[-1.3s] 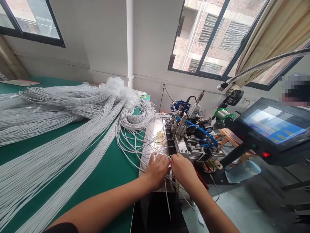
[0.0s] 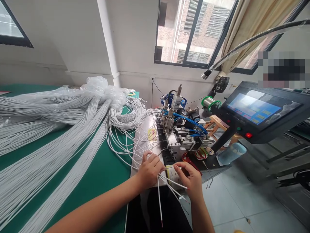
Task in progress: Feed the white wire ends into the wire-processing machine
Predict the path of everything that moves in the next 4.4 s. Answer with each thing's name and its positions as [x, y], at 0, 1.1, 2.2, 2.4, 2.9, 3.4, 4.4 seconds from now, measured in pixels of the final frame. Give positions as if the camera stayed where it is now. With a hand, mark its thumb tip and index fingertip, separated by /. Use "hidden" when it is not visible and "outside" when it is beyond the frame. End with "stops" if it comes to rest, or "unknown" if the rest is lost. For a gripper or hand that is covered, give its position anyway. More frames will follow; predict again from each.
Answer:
left hand: [163, 165]/[160, 170] [160, 165]/[167, 160] [161, 162]/[165, 156] [163, 163]/[168, 159] [167, 168]/[171, 164] [166, 169]/[167, 169] [165, 168]/[165, 169]
right hand: [176, 167]/[174, 169] [178, 156]/[177, 161] [180, 157]/[181, 164] [180, 161]/[180, 167] [176, 172]/[171, 170] [186, 162]/[184, 161] [187, 160]/[184, 164]

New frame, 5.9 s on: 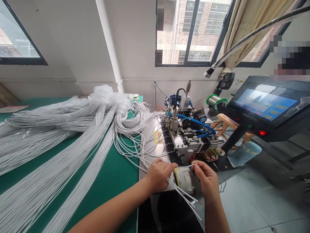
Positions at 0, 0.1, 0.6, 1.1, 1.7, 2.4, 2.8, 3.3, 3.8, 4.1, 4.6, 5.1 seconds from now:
left hand: [170, 171]/[177, 167] [169, 171]/[177, 165] [168, 170]/[177, 164] [169, 170]/[177, 166] [171, 170]/[176, 167] [163, 169]/[174, 161] [162, 172]/[173, 161] [164, 171]/[172, 163] [165, 166]/[170, 157] [167, 166]/[174, 162] [171, 173]/[179, 170] [165, 168]/[175, 163]
right hand: [195, 164]/[192, 165] [195, 164]/[192, 165] [191, 165]/[190, 165] [192, 164]/[190, 165] [191, 163]/[190, 165] [188, 160]/[188, 163] [184, 159]/[186, 163] [184, 159]/[186, 164] [196, 169]/[196, 177] [199, 187]/[199, 194] [190, 166]/[191, 171] [186, 160]/[187, 166]

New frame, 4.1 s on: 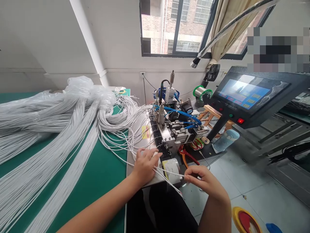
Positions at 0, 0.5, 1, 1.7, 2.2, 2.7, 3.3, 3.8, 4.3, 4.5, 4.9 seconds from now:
small bunch of white wires: [157, 169] [156, 174] [155, 170] [155, 170] [156, 171] [158, 174] [156, 168] [160, 168] [162, 160] stops
left hand: [155, 159]/[162, 154] [159, 166]/[167, 162] [154, 162]/[164, 156] [155, 161]/[161, 156] [155, 161]/[161, 156] [163, 168]/[167, 163] [160, 159]/[159, 163] [160, 162]/[160, 166] [158, 157]/[164, 155] [159, 157]/[164, 154] [156, 159]/[163, 155]
right hand: [185, 175]/[185, 181] [177, 157]/[178, 161] [174, 151]/[175, 157] [179, 154]/[181, 162] [180, 180]/[182, 187] [179, 156]/[179, 162] [174, 153]/[174, 157] [173, 155]/[173, 160] [173, 151]/[174, 155] [172, 151]/[175, 155] [178, 154]/[178, 158]

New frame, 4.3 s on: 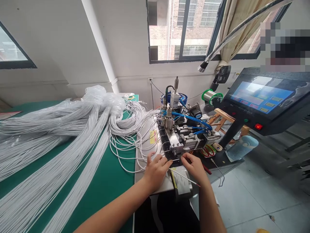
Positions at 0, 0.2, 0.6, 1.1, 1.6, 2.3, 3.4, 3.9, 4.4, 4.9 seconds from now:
small bunch of white wires: [170, 168] [170, 167] [170, 170] [176, 170] [170, 168] [168, 160] [156, 172] [148, 163] stops
thick bundle of white wires: [89, 168] [89, 168] [89, 168] [89, 168] [89, 168] [89, 168] [89, 168] [89, 168] [89, 168] [58, 216]
left hand: [166, 164]/[172, 162] [166, 164]/[172, 161] [164, 166]/[171, 162] [169, 167]/[174, 163] [167, 166]/[171, 166] [165, 166]/[170, 161] [165, 165]/[169, 160] [165, 163]/[166, 152] [100, 171]/[92, 162] [68, 223]/[67, 219]
right hand: [182, 158]/[183, 163] [181, 157]/[183, 163] [187, 161]/[187, 166] [189, 175]/[183, 173] [187, 162]/[183, 163] [180, 157]/[184, 163] [188, 165]/[189, 167] [181, 175]/[180, 179] [168, 177]/[167, 180] unknown

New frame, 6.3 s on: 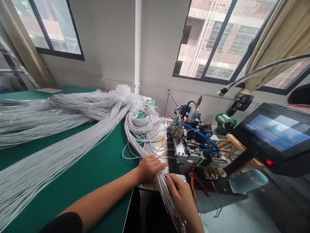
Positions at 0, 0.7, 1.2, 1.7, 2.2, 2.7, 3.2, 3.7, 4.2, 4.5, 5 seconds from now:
left hand: [163, 168]/[166, 165] [162, 169]/[161, 171] [161, 167]/[166, 169] [161, 167]/[167, 168] [160, 168]/[167, 168] [160, 167]/[167, 168] [161, 169]/[168, 169] [162, 164]/[165, 164] [162, 171]/[162, 175] [162, 168]/[167, 170] [158, 166]/[166, 168]
right hand: [168, 177]/[162, 178] [180, 168]/[179, 167] [183, 170]/[182, 172] [183, 168]/[183, 173] [182, 168]/[185, 174] [189, 175]/[188, 180] [175, 182]/[174, 187] [183, 168]/[183, 174] stops

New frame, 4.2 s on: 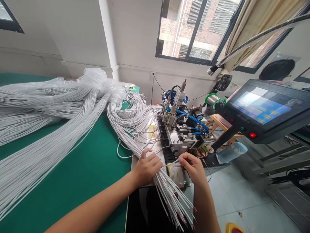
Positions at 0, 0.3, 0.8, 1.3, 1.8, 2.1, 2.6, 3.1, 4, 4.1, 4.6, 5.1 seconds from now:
left hand: [159, 164]/[159, 168] [159, 161]/[164, 161] [154, 159]/[162, 159] [153, 160]/[161, 159] [156, 161]/[163, 160] [156, 161]/[163, 160] [158, 161]/[162, 159] [161, 165]/[162, 163] [158, 162]/[162, 165] [158, 162]/[162, 166] [158, 163]/[162, 166] [156, 160]/[164, 159]
right hand: [180, 158]/[180, 163] [181, 156]/[180, 160] [178, 155]/[181, 160] [178, 155]/[180, 161] [179, 181]/[180, 185] [177, 181]/[177, 186] [181, 159]/[181, 163] [180, 161]/[180, 166] [178, 153]/[178, 160] [178, 153]/[177, 160] [176, 152]/[175, 157] [179, 155]/[179, 160]

